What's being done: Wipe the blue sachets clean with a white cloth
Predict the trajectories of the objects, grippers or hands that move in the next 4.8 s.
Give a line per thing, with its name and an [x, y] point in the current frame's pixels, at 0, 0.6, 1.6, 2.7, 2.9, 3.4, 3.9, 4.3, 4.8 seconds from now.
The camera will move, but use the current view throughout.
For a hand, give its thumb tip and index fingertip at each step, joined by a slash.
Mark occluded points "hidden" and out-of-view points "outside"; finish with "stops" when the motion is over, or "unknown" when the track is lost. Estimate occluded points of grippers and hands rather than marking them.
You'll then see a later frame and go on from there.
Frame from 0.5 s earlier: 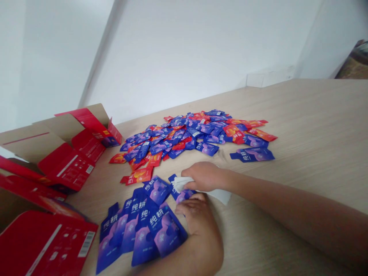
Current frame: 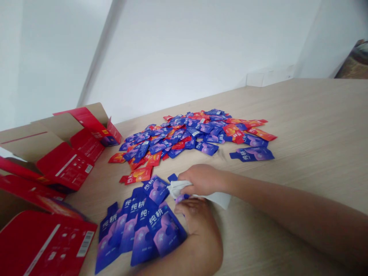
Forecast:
right hand: [183, 194]/[185, 186] [182, 197]/[184, 189] [185, 194]/[186, 188] [189, 184]/[187, 180] [185, 192]/[185, 188] [185, 194]/[185, 189] [185, 195]/[184, 189] [186, 186]/[186, 181] [186, 188]/[185, 182]

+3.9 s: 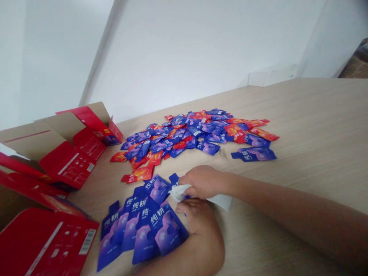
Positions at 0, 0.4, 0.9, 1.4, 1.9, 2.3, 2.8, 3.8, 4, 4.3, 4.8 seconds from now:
white cloth: [181, 190] [183, 181] [182, 183] [180, 188] [181, 184] [183, 179] [181, 183] [182, 188] [186, 177] [185, 181] [186, 178]
right hand: [186, 194]/[185, 188] [187, 185]/[187, 180] [187, 188]/[186, 181] [186, 192]/[185, 186] [186, 188]/[184, 182] [189, 183]/[187, 177] [186, 189]/[185, 183] [188, 191]/[186, 184] [191, 180]/[190, 174] [190, 186]/[189, 179] [191, 183]/[191, 177]

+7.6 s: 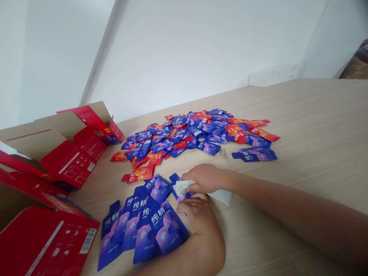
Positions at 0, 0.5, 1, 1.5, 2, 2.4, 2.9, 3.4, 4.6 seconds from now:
white cloth: [184, 186] [183, 189] [185, 182] [184, 183] [183, 183] [180, 191] [181, 192] [182, 186] [181, 189]
right hand: [188, 190]/[187, 183] [188, 192]/[187, 186] [190, 187]/[188, 180] [189, 189]/[187, 182] [187, 190]/[186, 183] [184, 197]/[184, 189] [186, 197]/[186, 190] [188, 192]/[187, 185] [186, 195]/[186, 187]

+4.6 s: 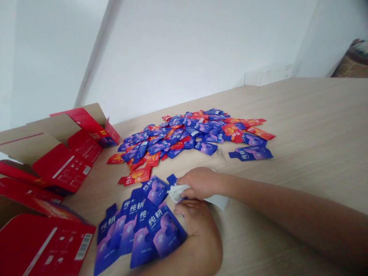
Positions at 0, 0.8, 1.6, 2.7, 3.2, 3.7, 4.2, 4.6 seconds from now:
white cloth: [179, 190] [182, 180] [174, 199] [180, 181] [179, 182] [175, 191] [175, 186] [179, 181]
right hand: [183, 196]/[184, 188] [185, 185]/[184, 177] [180, 197]/[174, 195] [186, 183]/[181, 179] [185, 185]/[179, 180] [183, 193]/[180, 190] [183, 189]/[176, 185] [186, 184]/[181, 181]

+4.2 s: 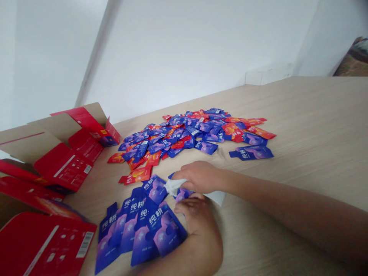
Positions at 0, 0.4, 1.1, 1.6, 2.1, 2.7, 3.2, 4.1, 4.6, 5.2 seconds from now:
white cloth: [175, 185] [179, 180] [178, 190] [178, 191] [177, 191] [181, 183] [184, 180] [179, 190] [181, 184] [182, 181]
right hand: [183, 188]/[176, 184] [186, 183]/[181, 180] [186, 193]/[182, 190] [184, 194]/[182, 191] [184, 194]/[182, 191] [188, 186]/[184, 182] [189, 185]/[186, 182] [186, 190]/[183, 187] [189, 186]/[185, 183] [189, 184]/[185, 179]

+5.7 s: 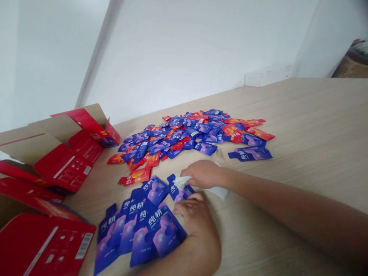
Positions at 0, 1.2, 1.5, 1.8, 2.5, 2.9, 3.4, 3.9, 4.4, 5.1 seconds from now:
white cloth: [182, 181] [179, 190] [178, 185] [183, 181] [178, 184] [182, 178] [182, 178] [182, 176] [181, 178] [177, 193]
right hand: [188, 184]/[185, 180] [186, 194]/[183, 189] [185, 189]/[181, 185] [188, 184]/[185, 180] [185, 188]/[182, 183] [188, 180]/[185, 176] [188, 180]/[185, 175] [188, 180]/[184, 175] [187, 180]/[183, 176] [184, 194]/[182, 189]

